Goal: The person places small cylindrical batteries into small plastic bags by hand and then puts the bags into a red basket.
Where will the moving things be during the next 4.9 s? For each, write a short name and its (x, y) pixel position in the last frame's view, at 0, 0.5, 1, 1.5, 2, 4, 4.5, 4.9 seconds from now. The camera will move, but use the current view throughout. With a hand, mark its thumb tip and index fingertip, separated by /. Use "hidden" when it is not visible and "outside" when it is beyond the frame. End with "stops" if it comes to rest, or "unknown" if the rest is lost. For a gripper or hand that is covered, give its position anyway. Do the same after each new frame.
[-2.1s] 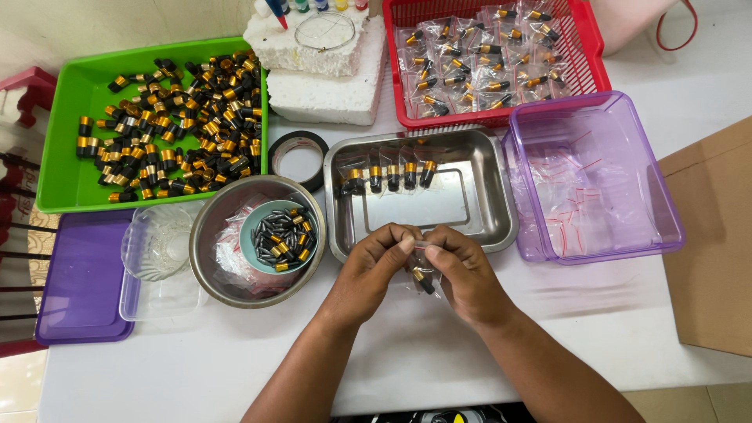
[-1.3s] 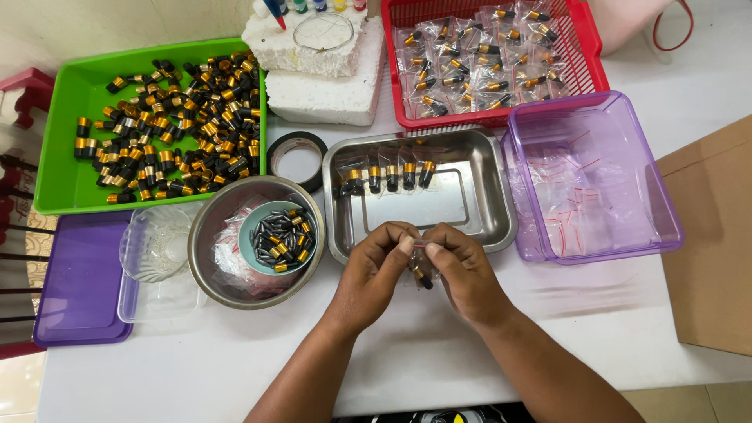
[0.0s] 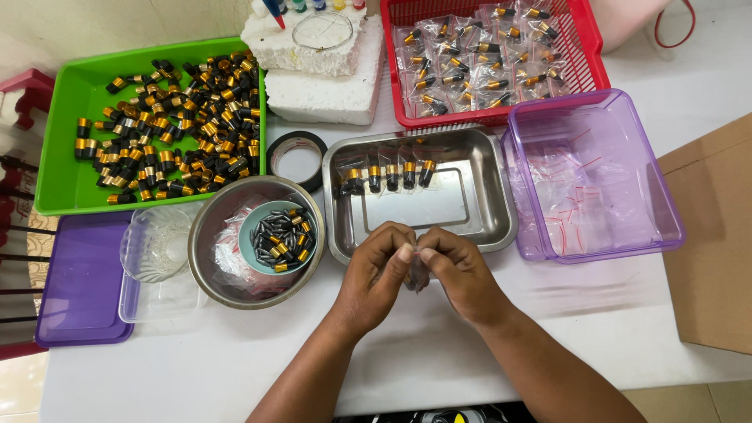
left hand: (411, 241)/(411, 271) (407, 236)/(405, 272) (404, 230)/(410, 272) (410, 237)/(404, 271) (406, 234)/(401, 261) (405, 254)/(411, 241) stops
right hand: (421, 253)/(414, 268) (422, 251)/(418, 266) (424, 256)/(418, 270) (424, 246)/(423, 265) (415, 257)/(418, 268) (471, 7)/(464, 10) (428, 35)/(418, 37) (418, 45)/(406, 42)

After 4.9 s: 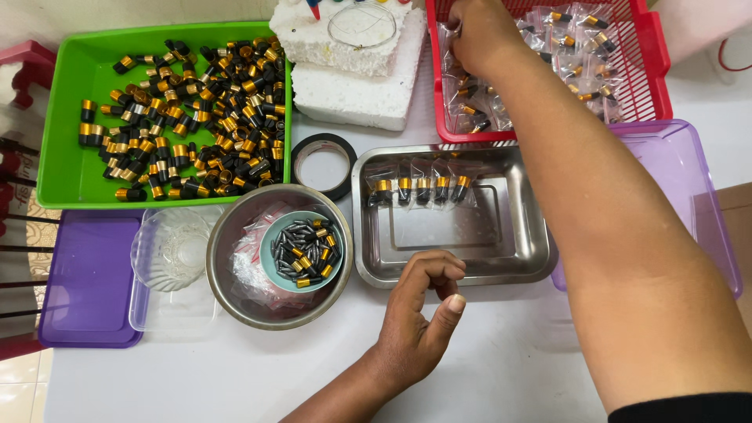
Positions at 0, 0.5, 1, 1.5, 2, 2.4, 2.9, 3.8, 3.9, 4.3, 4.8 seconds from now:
black and gold cylindrical battery: hidden hidden hidden hidden hidden hidden hidden hidden (301, 230) (394, 236) (425, 263)
left hand: (457, 299)/(462, 278) (459, 295)/(461, 277) (464, 301)/(466, 283) (489, 324)/(472, 324) (516, 342)/(479, 346) (518, 345)/(480, 345) (305, 255)/(299, 246) (293, 244)/(296, 229) (301, 241)/(299, 226) (403, 252)/(401, 216) (432, 279)/(433, 251)
right hand: (461, 44)/(448, 39) (458, 42)/(446, 47) (438, 9)/(443, 24) (418, 239)/(411, 234) (487, 272)/(474, 271) (487, 275)/(475, 274) (436, 315)/(434, 314) (441, 306)/(437, 308) (440, 306)/(436, 308) (439, 307)/(437, 308) (436, 316)/(436, 317)

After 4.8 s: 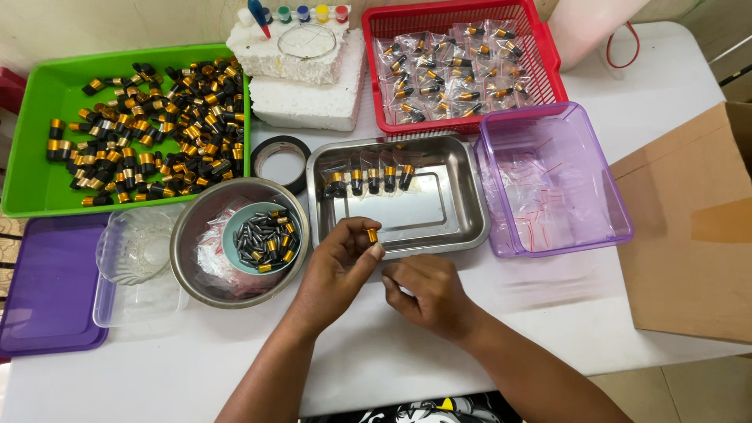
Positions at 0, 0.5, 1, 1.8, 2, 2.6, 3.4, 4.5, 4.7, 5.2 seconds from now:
small clear zip bag: hidden hidden hidden (568, 159) (543, 167) (406, 216) (390, 239) (395, 249) stops
left hand: (379, 250)/(379, 225) (364, 241)/(378, 240) (372, 241)/(379, 249) (373, 241)/(382, 246) (376, 243)/(385, 244) (393, 231)/(392, 236) (374, 231)/(379, 222) (407, 265)/(400, 228) stops
right hand: (380, 277)/(383, 282) (541, 167)/(545, 155) (528, 211)/(524, 211) (588, 118)/(586, 139) (594, 107)/(574, 129) (434, 199)/(421, 188) (408, 233)/(405, 232) (404, 237)/(416, 260) (406, 236)/(417, 260) (420, 230)/(414, 265)

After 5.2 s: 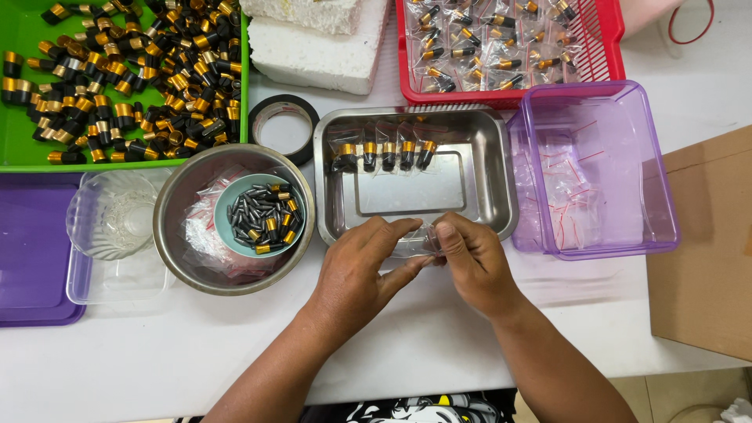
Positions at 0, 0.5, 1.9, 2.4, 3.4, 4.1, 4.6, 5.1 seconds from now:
small clear zip bag: (417, 243) (417, 229) (419, 257) (377, 215) (418, 239) (403, 222) (410, 219) (410, 230)
left hand: (425, 258)/(419, 221) (407, 234)/(417, 226) (439, 277)/(428, 242) (372, 215)/(389, 228) (416, 251)/(435, 231) (399, 232)/(400, 207) (398, 226)/(406, 207) (393, 228)/(422, 254)
right hand: (444, 222)/(432, 259) (440, 230)/(421, 237) (428, 231)/(450, 265) (419, 246)/(416, 235) (401, 248)/(414, 240) (454, 226)/(442, 204) (463, 224)/(437, 224) (429, 242)/(428, 215)

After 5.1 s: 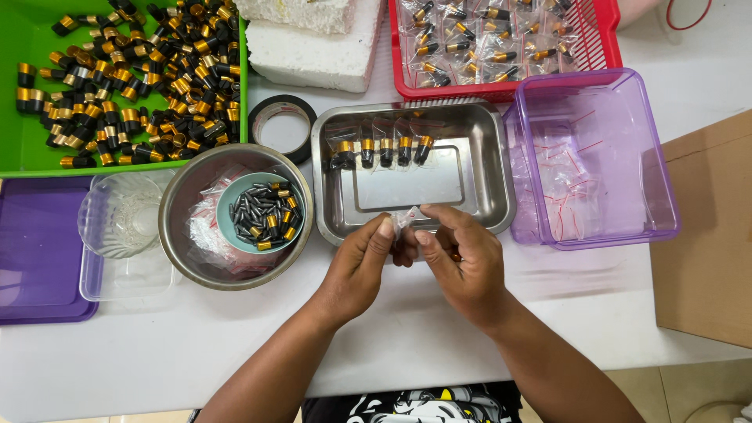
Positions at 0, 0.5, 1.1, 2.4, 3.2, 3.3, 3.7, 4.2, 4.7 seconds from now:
small clear zip bag: (404, 223) (404, 231) (397, 218) (410, 236) (412, 257) (416, 255) (412, 262) (427, 270) (419, 272)
left hand: (388, 222)/(418, 246) (389, 219)/(412, 256) (387, 216)/(408, 216) (411, 238)/(416, 210) (407, 232)/(418, 230) (407, 233)/(418, 228) (407, 234)/(425, 228) (417, 240)/(416, 237) (408, 234)/(412, 250)
right hand: (423, 235)/(422, 208) (419, 234)/(416, 217) (420, 241)/(421, 223) (431, 236)/(426, 234) (425, 239)/(417, 239) (427, 238)/(419, 238) (424, 236)/(417, 237) (420, 236)/(414, 237) (422, 244)/(417, 245)

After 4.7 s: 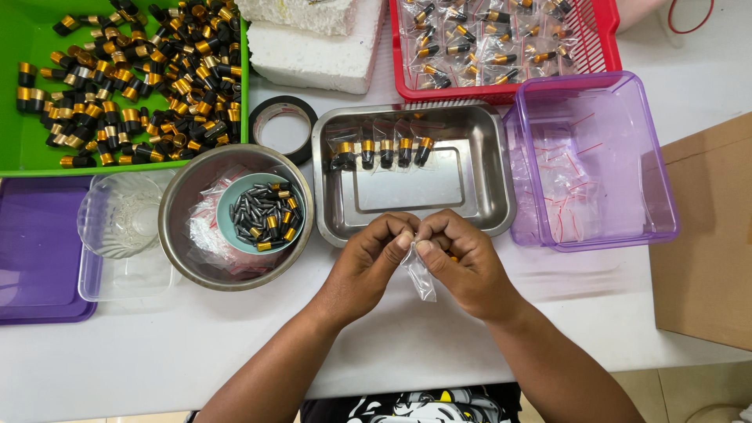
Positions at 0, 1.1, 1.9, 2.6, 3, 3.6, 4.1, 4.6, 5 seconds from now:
small clear zip bag: (419, 273) (410, 281) (406, 277) (405, 275) (415, 276) (413, 252) (414, 238) stops
left hand: (409, 234)/(412, 251) (408, 235)/(411, 258) (400, 232)/(403, 250) (396, 230)/(405, 247) (397, 229)/(414, 244) (408, 233)/(425, 228) (404, 232)/(414, 215) (422, 253)/(409, 209) (410, 238)/(410, 218)
right hand: (423, 244)/(417, 246) (416, 259)/(414, 259) (409, 257)/(411, 252) (407, 259)/(407, 249) (410, 256)/(411, 255) (422, 239)/(420, 233) (427, 235)/(414, 227) (422, 234)/(421, 223) (423, 237)/(421, 233)

